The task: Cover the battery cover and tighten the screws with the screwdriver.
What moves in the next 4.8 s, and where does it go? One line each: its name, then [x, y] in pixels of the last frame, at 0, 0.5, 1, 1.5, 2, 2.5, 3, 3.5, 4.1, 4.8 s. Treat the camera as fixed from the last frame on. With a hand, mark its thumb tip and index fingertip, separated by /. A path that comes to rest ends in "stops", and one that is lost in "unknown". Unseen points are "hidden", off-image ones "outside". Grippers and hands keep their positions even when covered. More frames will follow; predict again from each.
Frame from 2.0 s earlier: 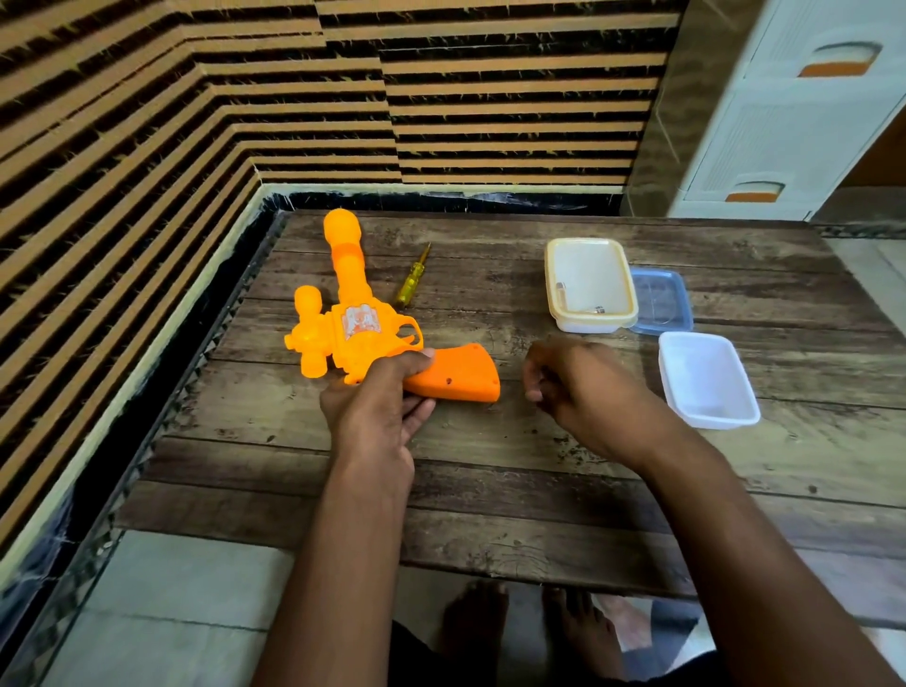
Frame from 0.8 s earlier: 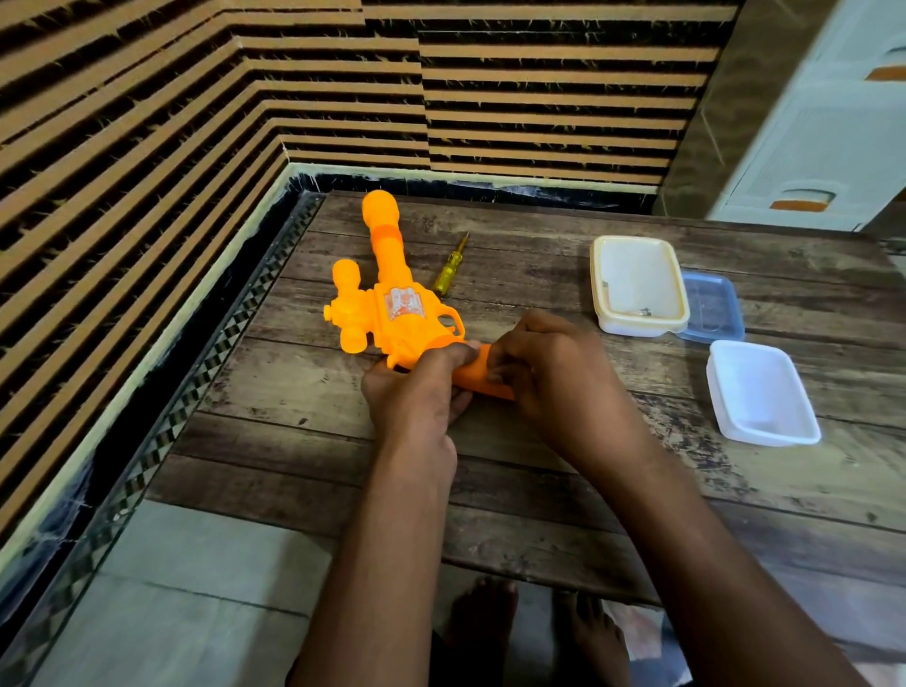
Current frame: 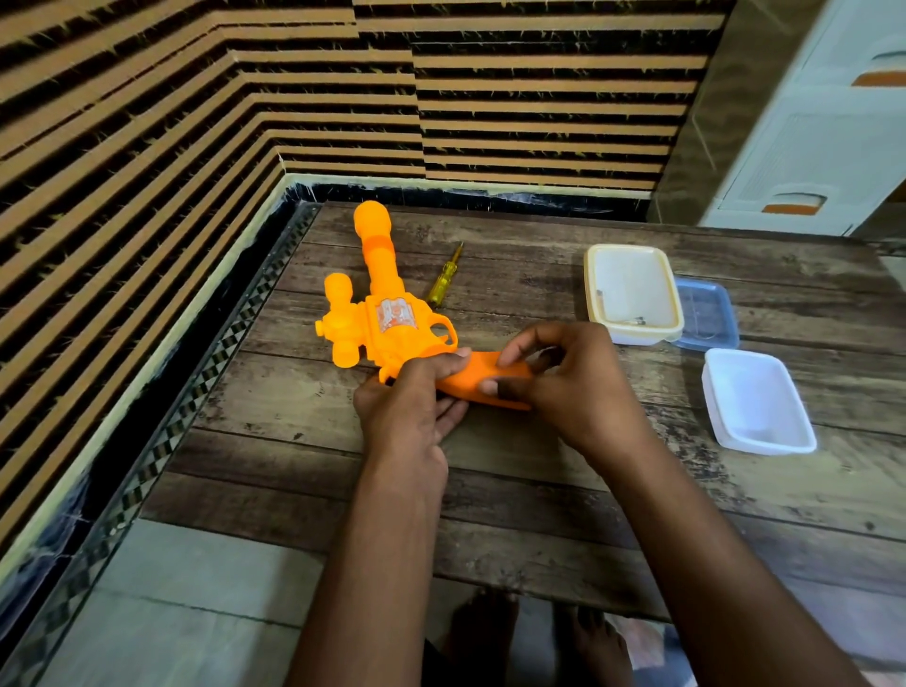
orange toy gun: [396, 317] [399, 317] [396, 318] [395, 328] [371, 325] [370, 320] [401, 322] stops
orange battery cover: [478, 373] [488, 368] [489, 370] [490, 381] [465, 393] [465, 387] [495, 396] stops
yellow screwdriver: [444, 278] [444, 278] [444, 278] [444, 278] [444, 278] [443, 294] [554, 311] [548, 337] [521, 333] [513, 349]
left hand: [466, 351]/[434, 347] [470, 353]/[434, 348] [467, 355]/[428, 351] [473, 365]/[437, 361] [439, 363]/[401, 343] [440, 361]/[401, 339] [467, 368]/[446, 351] stops
right hand: [482, 390]/[504, 368] [484, 386]/[505, 353] [489, 386]/[505, 346] [494, 394]/[507, 354] [479, 303]/[444, 278] [444, 300]/[457, 291] [572, 299]/[583, 284] [563, 322]/[568, 305] [512, 332]/[522, 278] [524, 326]/[511, 305]

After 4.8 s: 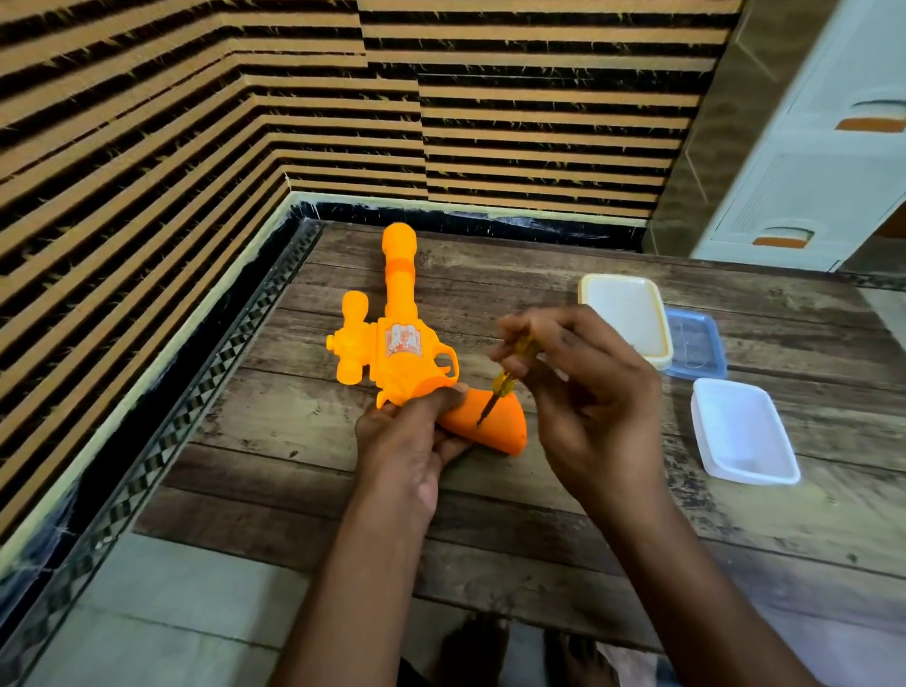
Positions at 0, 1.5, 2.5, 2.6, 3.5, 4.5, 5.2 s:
yellow screwdriver: [507, 377] [502, 370] [491, 367] [488, 360] [491, 378] [491, 371] [502, 374]
right hand: [518, 354]/[506, 334] [497, 356]/[510, 325] [486, 355]/[497, 330] [480, 348]/[488, 323] [503, 354]/[497, 330] [485, 353]/[489, 332] [514, 350]/[498, 340]

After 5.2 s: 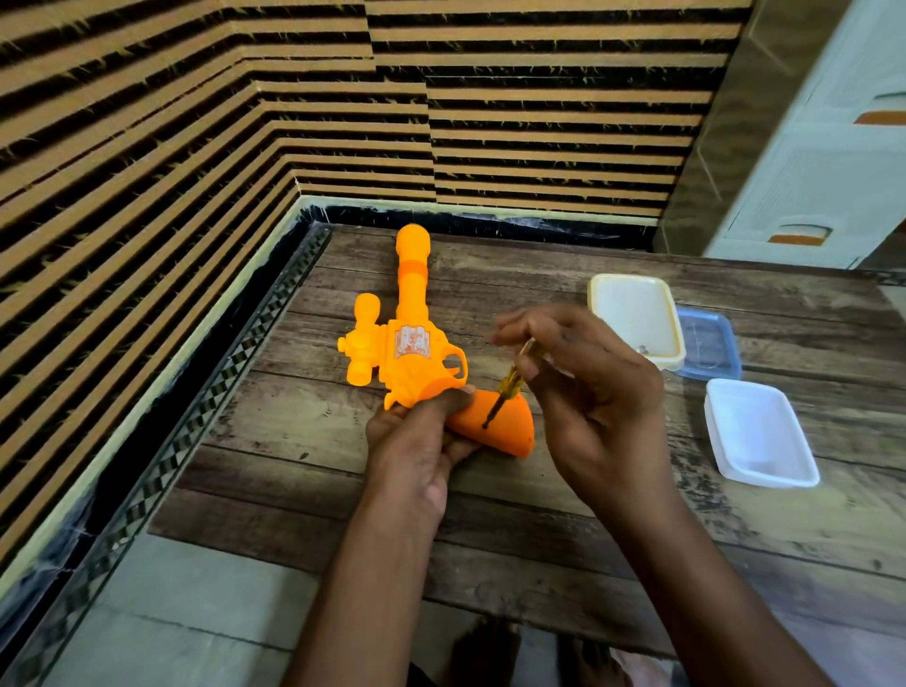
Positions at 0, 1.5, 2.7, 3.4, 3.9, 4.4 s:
yellow screwdriver: [512, 378] [495, 388] [499, 380] stops
right hand: [525, 354]/[509, 343] [500, 361]/[496, 341] [495, 355]/[509, 338] [501, 357]/[513, 344] [511, 363]/[500, 326] [498, 355]/[505, 312]

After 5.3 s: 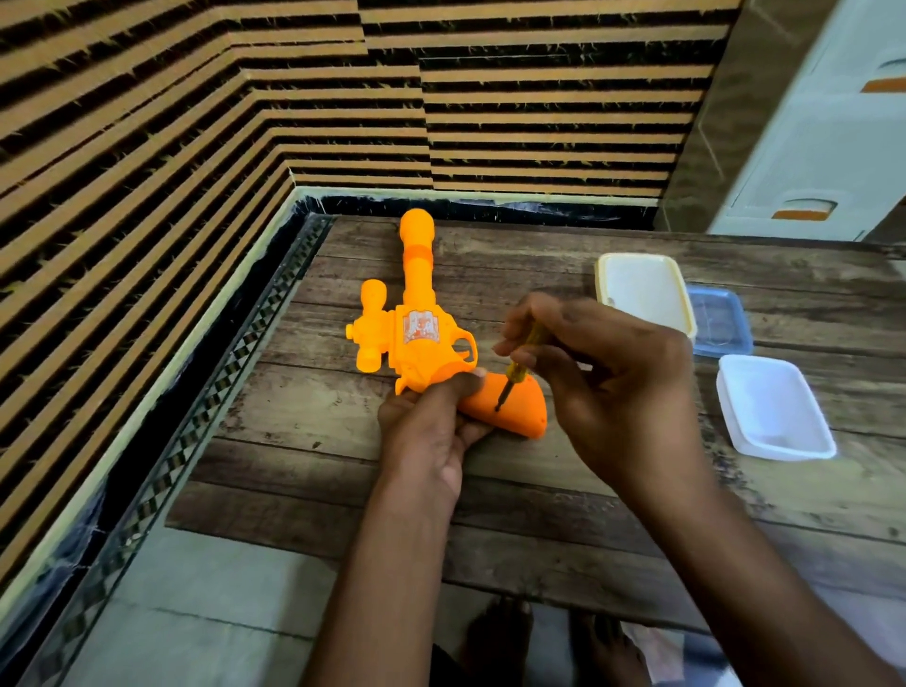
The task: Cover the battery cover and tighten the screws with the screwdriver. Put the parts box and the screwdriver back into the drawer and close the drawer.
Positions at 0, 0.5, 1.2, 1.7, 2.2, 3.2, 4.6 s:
orange toy gun: [420, 329] [420, 328] [407, 353] [404, 358] [391, 356] stops
orange battery cover: [508, 402] [508, 404] [484, 447] [478, 448] [462, 436] stops
yellow screwdriver: [517, 368] [540, 359] [516, 334] [518, 351] [528, 352] stops
small white plastic box: [773, 408] [773, 408] [773, 408] [773, 408] [746, 414] [656, 411] [655, 412]
blue plastic lid: [719, 320] [719, 320] [719, 320] [719, 320] [719, 320] [722, 356] [654, 401]
left hand: [486, 378]/[469, 361] [487, 376]/[468, 362] [460, 385]/[425, 422] [429, 380]/[403, 417] [651, 371]/[652, 373] [626, 405]/[633, 398] [629, 387]/[626, 401]
right hand: [535, 348]/[513, 324] [559, 328]/[566, 288] [507, 362]/[517, 367] [523, 386]/[513, 369] [761, 349]/[760, 324] [731, 395]/[729, 381] [678, 396]/[695, 394]

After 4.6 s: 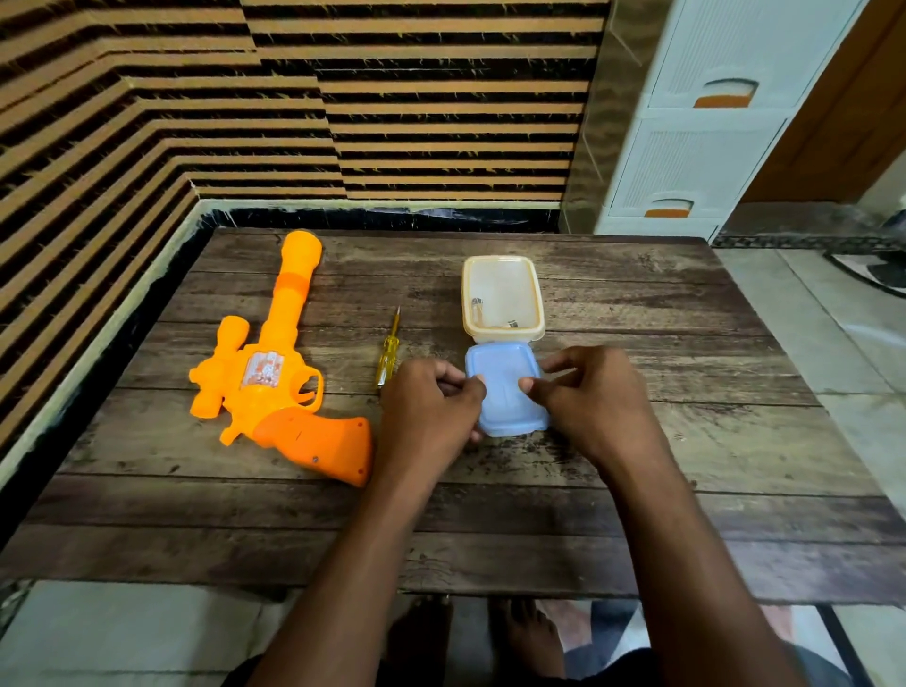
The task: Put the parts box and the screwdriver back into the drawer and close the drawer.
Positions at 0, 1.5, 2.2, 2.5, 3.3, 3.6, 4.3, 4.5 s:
yellow screwdriver: [388, 351] hidden [411, 326] [402, 354] [373, 192] outside hidden hidden
small white plastic box: [505, 397] [491, 374] [478, 359] [464, 372] [424, 197] outside hidden hidden
blue plastic lid: [505, 387] [492, 366] [479, 351] [466, 362] [425, 197] outside hidden hidden
cream box with batteries: [503, 297] [503, 297] [503, 297] [503, 297] [507, 250] outside hidden hidden
left hand: [477, 375]/[476, 388] [409, 313]/[399, 316] [444, 325]/[436, 344] [452, 355]/[448, 367] [405, 196]/[387, 195] outside unknown
right hand: [520, 380]/[535, 377] [533, 308]/[517, 354] [520, 295]/[503, 323] [505, 295]/[491, 356] [542, 224]/[549, 256] outside unknown

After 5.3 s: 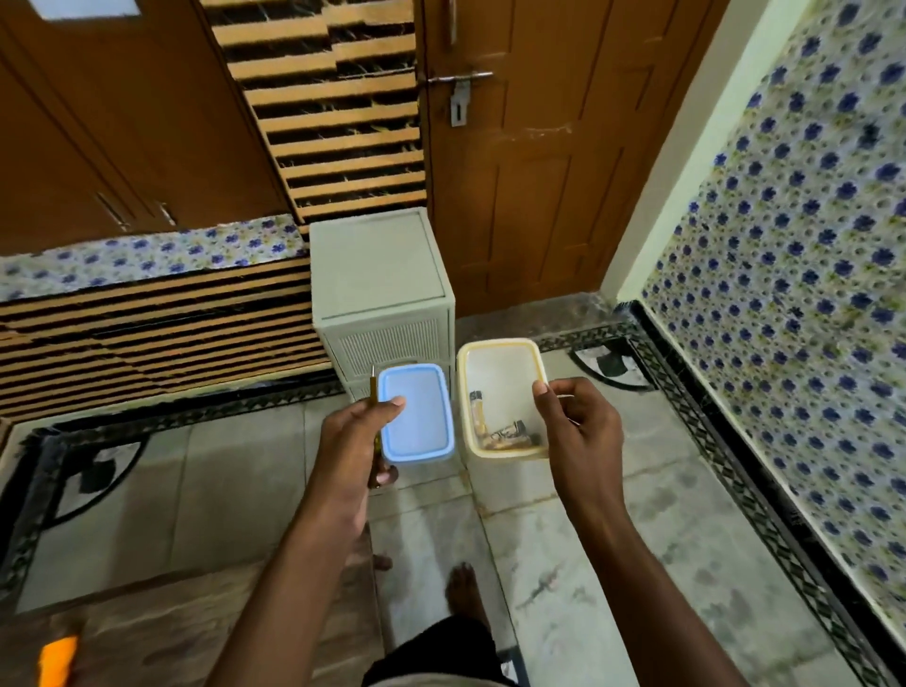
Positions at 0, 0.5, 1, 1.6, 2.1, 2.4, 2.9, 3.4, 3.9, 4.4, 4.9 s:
yellow screwdriver: [374, 394] [344, 281] [348, 255] [340, 267] [347, 271] [348, 281] [348, 281] [348, 281] [348, 281] [348, 281] [346, 259]
small white plastic box: [416, 414] [379, 288] [373, 259] [369, 269] [369, 269] [369, 269] [369, 269] [369, 269] [369, 269] [369, 269] [376, 265]
blue plastic lid: [416, 411] [379, 287] [373, 259] [369, 267] [369, 267] [369, 267] [369, 267] [369, 267] [369, 267] [369, 267] [375, 262]
cream box with batteries: [503, 398] [436, 261] [408, 244] [404, 251] stops
white drawer front with orange handle: [389, 340] [389, 340] [389, 340] [389, 340] [389, 340] [389, 340] [413, 349] [405, 366] [394, 342] [385, 327] [393, 323]
left hand: [400, 403]/[407, 410] [370, 279]/[367, 292] [367, 255]/[358, 264] [341, 270]/[343, 277] [349, 273]/[343, 280] [345, 296]/[335, 295] [352, 317]/[337, 308] [351, 314]/[337, 306] [345, 317]/[339, 307] [341, 311]/[337, 302] [366, 266]/[357, 262]
right hand: [545, 385]/[542, 398] [459, 249]/[463, 267] [422, 238]/[428, 242] [419, 244]/[423, 252] [425, 245]/[430, 262] [423, 285]/[425, 290] [399, 377]/[397, 370] [417, 419]/[407, 400] [412, 372]/[400, 363] [392, 334]/[399, 321] [418, 254]/[429, 255]

